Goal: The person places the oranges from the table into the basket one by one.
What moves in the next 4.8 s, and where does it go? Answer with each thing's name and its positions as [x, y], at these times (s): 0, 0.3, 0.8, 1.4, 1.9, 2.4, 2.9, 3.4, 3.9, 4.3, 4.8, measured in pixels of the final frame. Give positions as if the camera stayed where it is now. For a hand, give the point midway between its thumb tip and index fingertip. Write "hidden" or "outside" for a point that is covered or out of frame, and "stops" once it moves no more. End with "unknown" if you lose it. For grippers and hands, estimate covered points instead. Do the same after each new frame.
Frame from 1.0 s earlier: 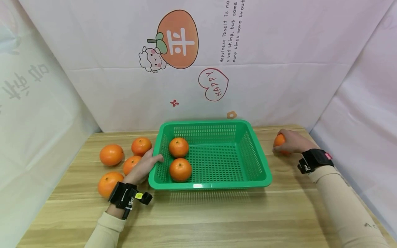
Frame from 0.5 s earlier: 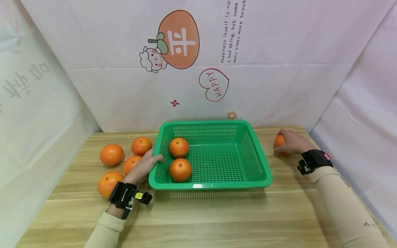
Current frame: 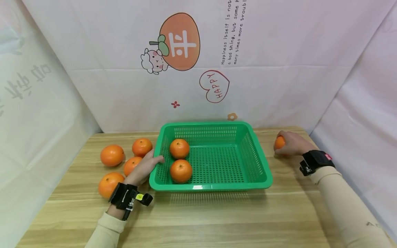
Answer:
orange: [284, 145] [284, 142] [288, 135] [285, 124] [270, 121] [249, 119] [230, 121] [216, 128] [206, 135] [201, 144] [200, 150]
right hand: [280, 147] [281, 145] [285, 138] [281, 127] [266, 124] [245, 122] [226, 125] [213, 132] [203, 140] [198, 149] [195, 153]

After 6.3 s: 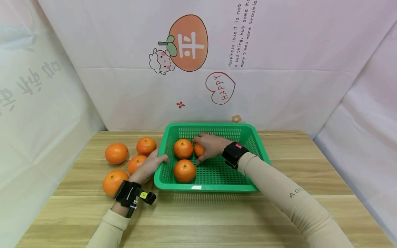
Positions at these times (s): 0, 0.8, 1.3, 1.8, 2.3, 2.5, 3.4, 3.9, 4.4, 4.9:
left hand: [172, 152] [172, 152] [172, 152] [171, 152] [169, 147] [166, 142] [136, 150] [133, 171] [134, 184] [132, 184]
right hand: [197, 153] [198, 150] [200, 148] [206, 146] [224, 141] [233, 138] [263, 136] [257, 143] [257, 151] [257, 153]

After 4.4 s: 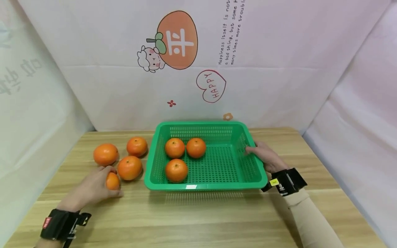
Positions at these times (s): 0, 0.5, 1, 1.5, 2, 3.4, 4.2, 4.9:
orange: [109, 183] [108, 181] [108, 181] [103, 179] [107, 174] [163, 166] [189, 144] [202, 152]
left hand: [124, 184] [122, 183] [123, 182] [117, 180] [122, 175] [177, 170] [200, 150] [212, 159]

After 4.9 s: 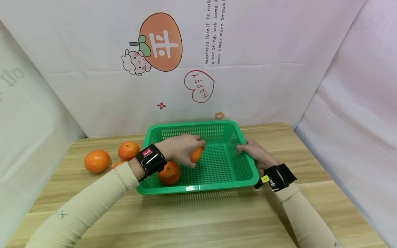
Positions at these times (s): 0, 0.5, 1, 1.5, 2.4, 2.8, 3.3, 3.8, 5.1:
orange: [193, 153] [197, 163] [194, 169] [195, 170] [194, 170] stops
left hand: [204, 159] [207, 171] [206, 176] [207, 177] [207, 175] [209, 168] [202, 155] [187, 149] [142, 157]

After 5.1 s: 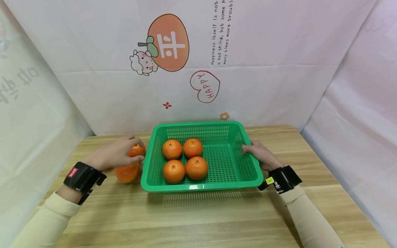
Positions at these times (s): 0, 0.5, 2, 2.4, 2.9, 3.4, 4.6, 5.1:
orange: [127, 172] [127, 172] [129, 170] [129, 171] [130, 170] [129, 168] [149, 139] [178, 136]
left hand: [148, 155] [145, 165] [143, 176] [143, 176] [143, 176] [144, 173] [163, 143] [190, 142]

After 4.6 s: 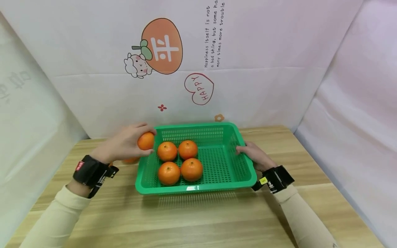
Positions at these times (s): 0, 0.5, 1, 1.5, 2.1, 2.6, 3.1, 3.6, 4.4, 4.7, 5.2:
orange: [144, 141] [173, 138] [194, 134] [209, 136] [219, 141] [222, 144] [221, 146] [221, 148] stops
left hand: [158, 145] [185, 143] [205, 140] [220, 143] [230, 147] [232, 151] [230, 155] [231, 157] [232, 147] [223, 152] [197, 165]

